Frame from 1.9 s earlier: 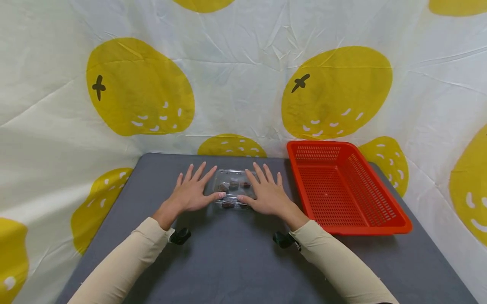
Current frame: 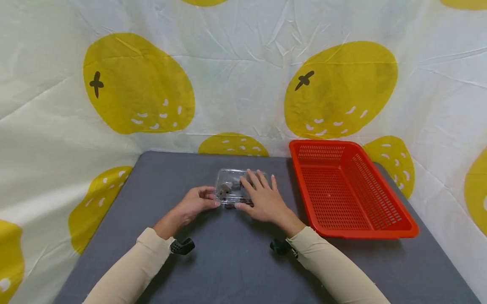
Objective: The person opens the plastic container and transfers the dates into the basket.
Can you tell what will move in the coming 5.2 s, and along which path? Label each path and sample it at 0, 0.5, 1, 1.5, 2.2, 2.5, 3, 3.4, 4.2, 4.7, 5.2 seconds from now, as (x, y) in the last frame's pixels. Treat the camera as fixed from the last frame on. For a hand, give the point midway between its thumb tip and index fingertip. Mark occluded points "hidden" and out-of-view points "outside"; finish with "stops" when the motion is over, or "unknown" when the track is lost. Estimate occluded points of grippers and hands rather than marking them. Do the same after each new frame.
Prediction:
left hand: (222, 198) (221, 199) (221, 199) (223, 201) (224, 201) (224, 201) (225, 200) (226, 197) (222, 200) (217, 205) (216, 206)

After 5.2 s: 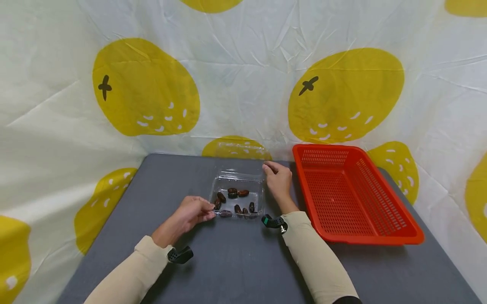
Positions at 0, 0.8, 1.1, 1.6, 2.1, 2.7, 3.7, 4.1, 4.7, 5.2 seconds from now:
right hand: (269, 163) (266, 171) (265, 174) (264, 177) (266, 174) (259, 177) (230, 202) (230, 211) (231, 214) (231, 210)

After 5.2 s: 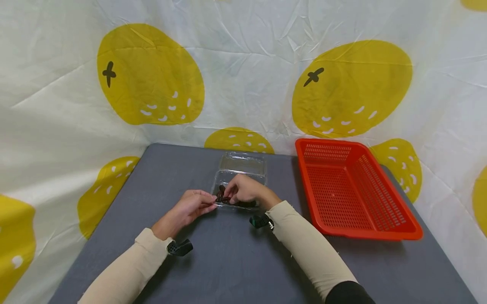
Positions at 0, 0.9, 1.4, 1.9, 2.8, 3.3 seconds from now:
reddish-brown date: (227, 200) (231, 191) (237, 184) (248, 177) (269, 165) (283, 158)
right hand: (232, 201) (238, 193) (245, 185) (254, 178) (275, 166) (289, 159)

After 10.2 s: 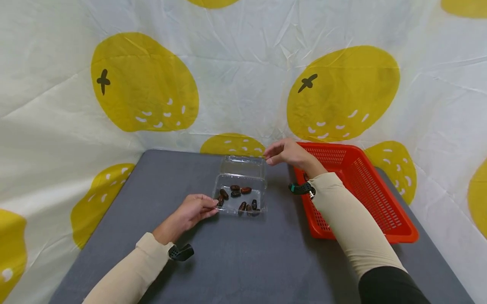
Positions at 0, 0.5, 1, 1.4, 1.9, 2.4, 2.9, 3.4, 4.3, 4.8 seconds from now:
dark brown date: (235, 194) (235, 194) (235, 194) (235, 194) (237, 193) (238, 193) (243, 187) (253, 177) (274, 168) (286, 163)
right hand: (270, 159) (255, 172) (244, 184) (240, 193) (240, 192) (241, 195) (245, 188) (255, 176) (276, 166) (289, 162)

